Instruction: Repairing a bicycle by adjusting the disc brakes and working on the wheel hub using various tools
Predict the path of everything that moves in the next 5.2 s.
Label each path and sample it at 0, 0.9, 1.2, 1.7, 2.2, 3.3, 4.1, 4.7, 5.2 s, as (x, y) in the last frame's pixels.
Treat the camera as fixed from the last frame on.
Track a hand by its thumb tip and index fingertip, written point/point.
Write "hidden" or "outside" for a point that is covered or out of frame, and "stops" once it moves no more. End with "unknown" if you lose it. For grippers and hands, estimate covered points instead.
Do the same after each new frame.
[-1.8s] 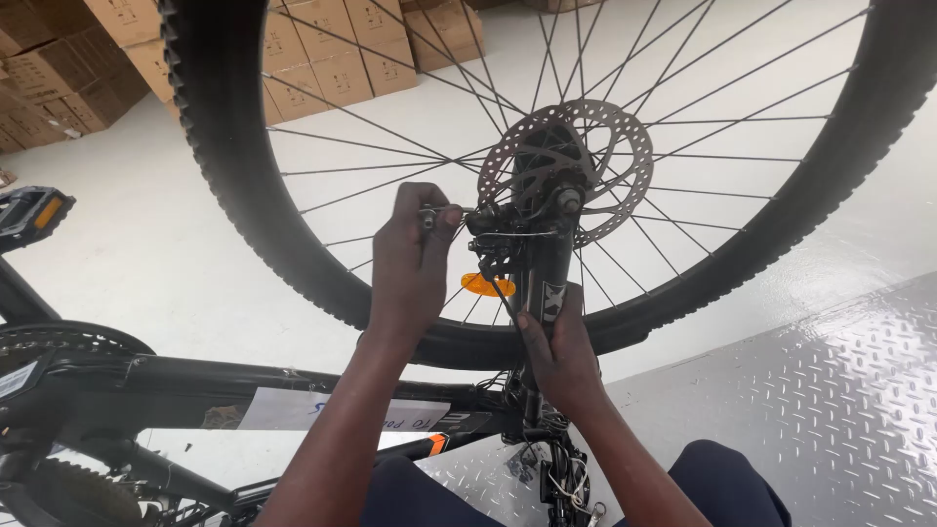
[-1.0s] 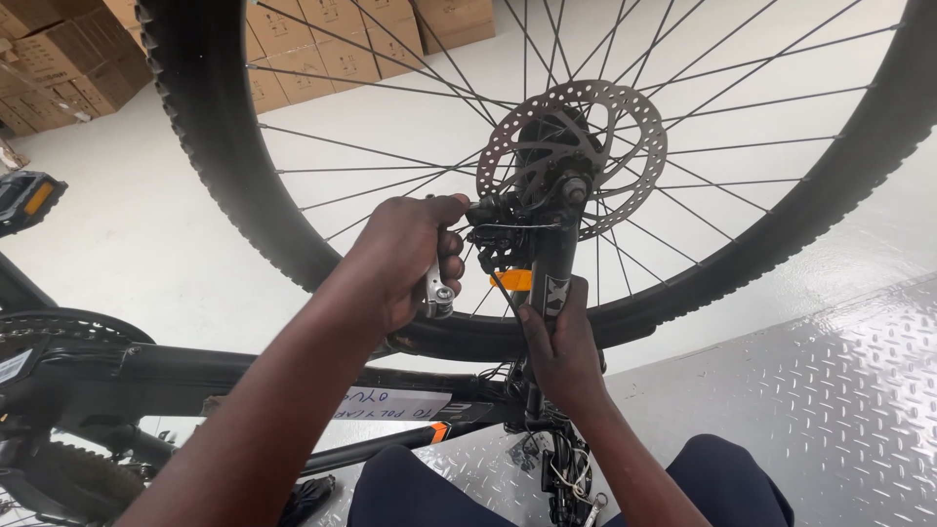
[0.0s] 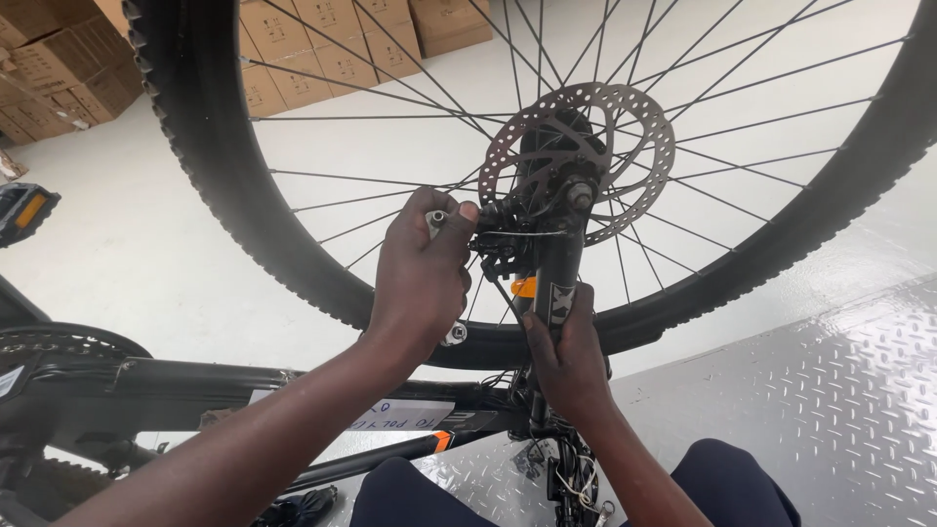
silver folding hex key multi-tool: (445, 271) (444, 255) (461, 279) (458, 281) (454, 271) (430, 258) (414, 179) (338, 243) (393, 235)
left hand: (462, 207)/(471, 226) (455, 208)/(458, 221) (454, 198)/(470, 221) (479, 294)/(450, 219) (452, 233)/(456, 231) (453, 183)/(489, 208) (433, 222)/(401, 235) (362, 245)/(394, 201) (430, 200)/(450, 202)
right hand: (531, 312)/(550, 292) (533, 314)/(554, 294) (533, 316)/(553, 295) (533, 323)/(562, 292) (439, 300)/(439, 290) (405, 287)/(398, 287) (357, 130)/(370, 169) (278, 280)/(298, 216) (529, 305)/(563, 280)

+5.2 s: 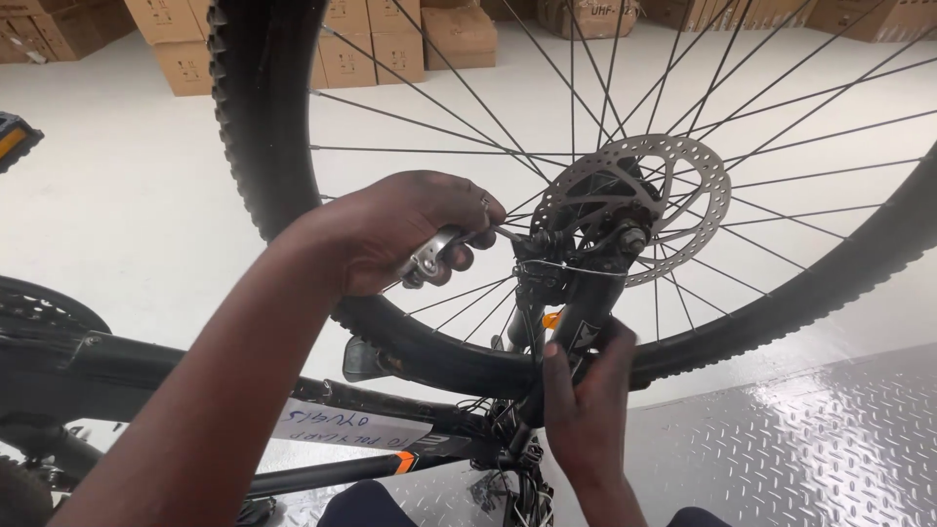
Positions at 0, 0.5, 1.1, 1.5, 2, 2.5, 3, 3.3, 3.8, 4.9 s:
silver folding hex key multi-tool: (436, 252) (479, 307) (477, 310) (481, 310) (491, 314) (490, 315) (479, 308) (479, 315) (470, 313) (486, 312)
left hand: (486, 223)/(499, 228) (506, 305)/(502, 305) (504, 304)/(500, 305) (510, 306)/(504, 297) (514, 307)/(510, 305) (522, 313)/(510, 298) (517, 318)/(488, 284) (491, 334)/(477, 296) (503, 325)/(482, 307) (495, 282)/(497, 308)
right hand: (553, 345)/(586, 323) (553, 347)/(571, 328) (552, 351)/(569, 334) (550, 350)/(574, 326) (552, 347)/(577, 326) (550, 350)/(578, 327) (550, 352)/(578, 327) (553, 353)/(577, 330) stops

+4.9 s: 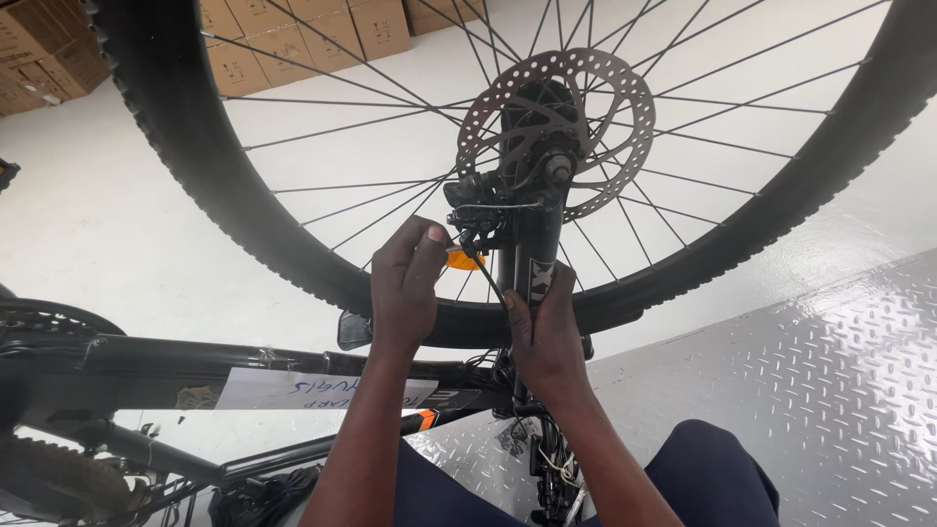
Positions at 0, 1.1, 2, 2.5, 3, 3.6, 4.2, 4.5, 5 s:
silver folding hex key multi-tool: (435, 258) (447, 291) (448, 297) (447, 267) (450, 305) (443, 302) (445, 299) (447, 290) (438, 293)
left hand: (436, 226)/(449, 253) (449, 233)/(444, 245) (458, 236)/(463, 252) (436, 243)/(456, 249) (443, 235)/(456, 243) (454, 241)/(470, 246) (461, 241)/(477, 245) (466, 232)/(481, 234) (436, 217)/(461, 240)
right hand: (509, 288)/(536, 270) (509, 289)/(534, 270) (511, 291)/(535, 276) (508, 290)/(535, 272) (504, 321)/(547, 293) (440, 299)/(424, 351) (440, 291)/(413, 336) (436, 287)/(429, 341) (407, 327)/(444, 360)

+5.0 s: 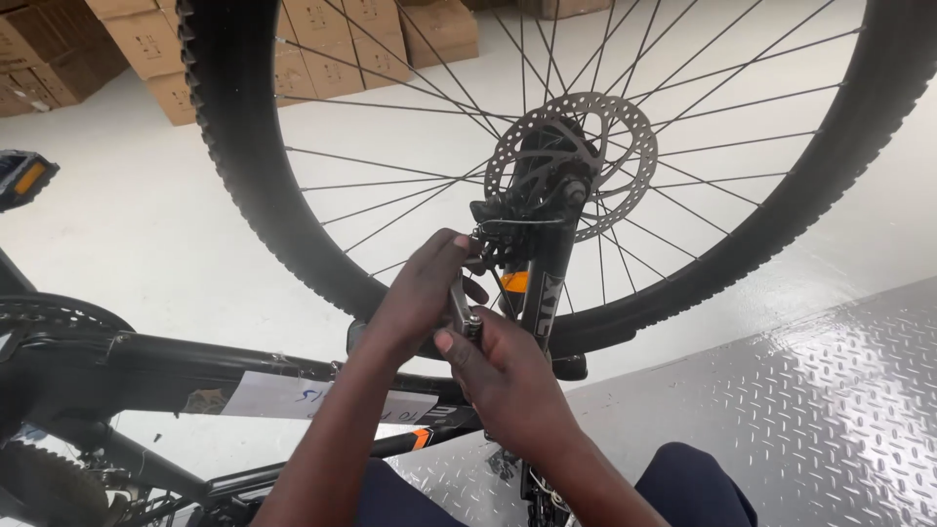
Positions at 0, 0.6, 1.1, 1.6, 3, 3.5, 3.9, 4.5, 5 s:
silver folding hex key multi-tool: (463, 305) (451, 234) (406, 244) (411, 277) (400, 279) (417, 269) (432, 271) (451, 263) (452, 265)
left hand: (462, 236)/(481, 258) (447, 253)/(459, 254) (436, 242)/(445, 240) (427, 255)/(439, 256) (405, 268)/(389, 263) (425, 276)/(419, 268) (450, 298)/(438, 259) (452, 290)/(455, 265) (473, 262)/(449, 262)
right hand: (437, 333)/(468, 365) (531, 268)/(526, 281) (519, 285)/(551, 272) (519, 284)/(548, 271) (422, 269)/(404, 245) (520, 279)/(564, 261) (517, 277)/(559, 261) stops

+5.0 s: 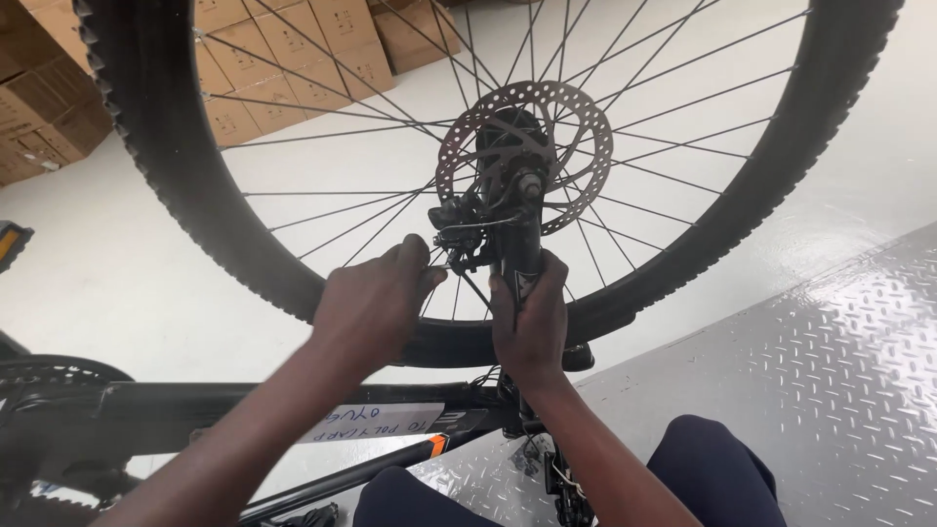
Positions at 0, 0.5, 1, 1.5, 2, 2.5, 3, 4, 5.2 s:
silver folding hex key multi-tool: (425, 274) (430, 260) (421, 275) (417, 277) (413, 272) (413, 281) (378, 296) (389, 234) (389, 223)
left hand: (444, 268)/(422, 271) (446, 252)/(431, 285) (453, 288)/(416, 255) (450, 315)/(431, 274) (438, 290)/(414, 272) (446, 318)/(421, 262) (432, 245)/(414, 299) (411, 246)/(413, 225) (407, 238)/(420, 209)
right hand: (494, 276)/(533, 253) (492, 279)/(528, 254) (494, 287)/(529, 260) (497, 288)/(531, 262) (499, 286)/(532, 259) (498, 285)/(532, 259) (494, 286)/(529, 259) (494, 294)/(529, 266) (495, 296)/(530, 266)

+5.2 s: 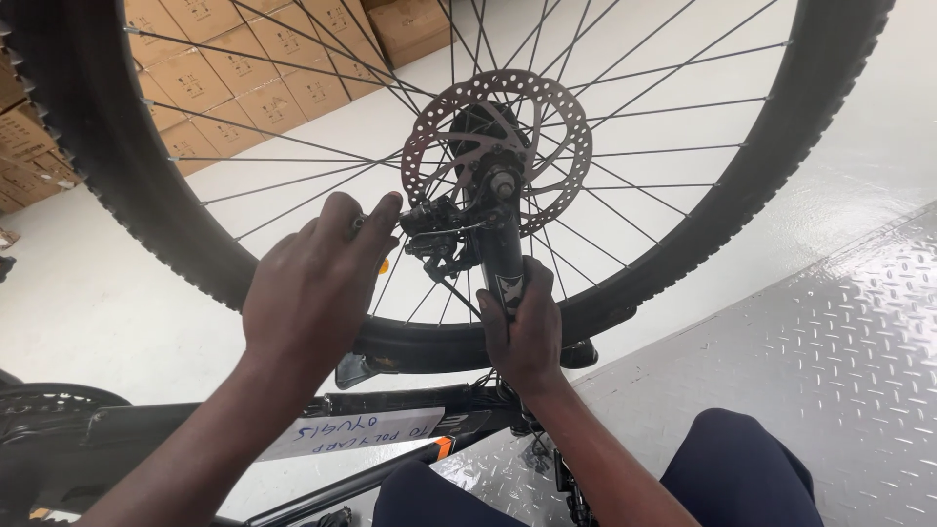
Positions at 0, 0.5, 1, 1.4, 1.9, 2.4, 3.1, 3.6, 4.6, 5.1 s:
left hand: (381, 242)/(393, 211) (392, 249)/(398, 209) (369, 229)/(386, 213) (379, 217)/(386, 214) (405, 253)/(381, 214) (389, 244)/(354, 211) (374, 242)/(361, 243) (375, 261)/(363, 215) (372, 220)/(347, 255) (372, 218)/(366, 224)

